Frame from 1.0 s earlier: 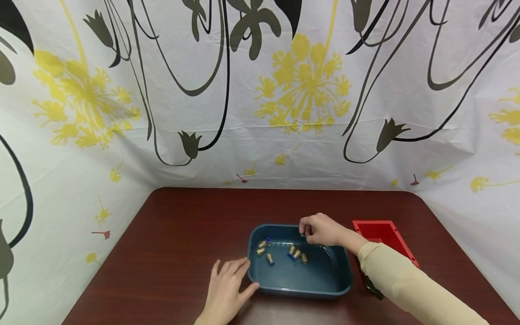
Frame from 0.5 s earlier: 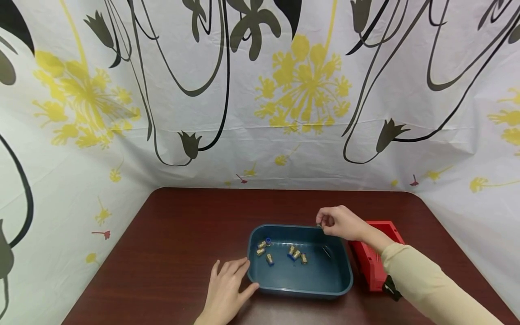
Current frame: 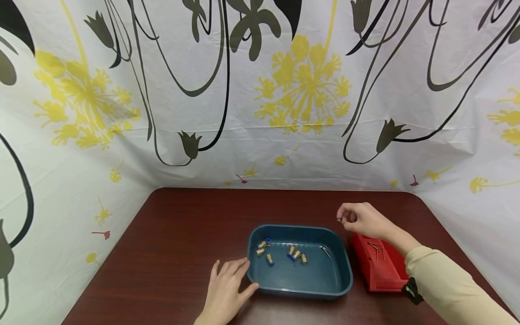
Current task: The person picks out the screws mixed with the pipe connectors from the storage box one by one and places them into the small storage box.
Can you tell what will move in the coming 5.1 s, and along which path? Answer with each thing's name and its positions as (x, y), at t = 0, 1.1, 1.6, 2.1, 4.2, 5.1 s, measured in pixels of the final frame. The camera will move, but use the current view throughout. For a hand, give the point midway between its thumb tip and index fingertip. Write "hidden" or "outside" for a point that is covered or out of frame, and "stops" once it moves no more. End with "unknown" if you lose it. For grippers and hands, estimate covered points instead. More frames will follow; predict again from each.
thin metal screw: (340, 220) (374, 239) hidden hidden hidden hidden
right hand: (346, 221) (379, 238) (357, 229) (333, 239) (332, 253) (330, 251)

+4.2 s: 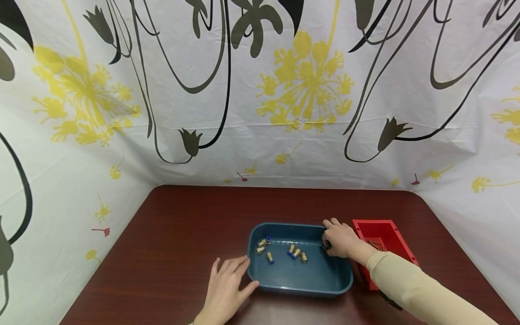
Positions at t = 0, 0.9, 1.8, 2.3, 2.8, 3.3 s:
thin metal screw: (325, 249) hidden hidden (324, 236) (328, 229) (338, 221)
right hand: (332, 251) (330, 250) (330, 246) (334, 239) (338, 232) (349, 224)

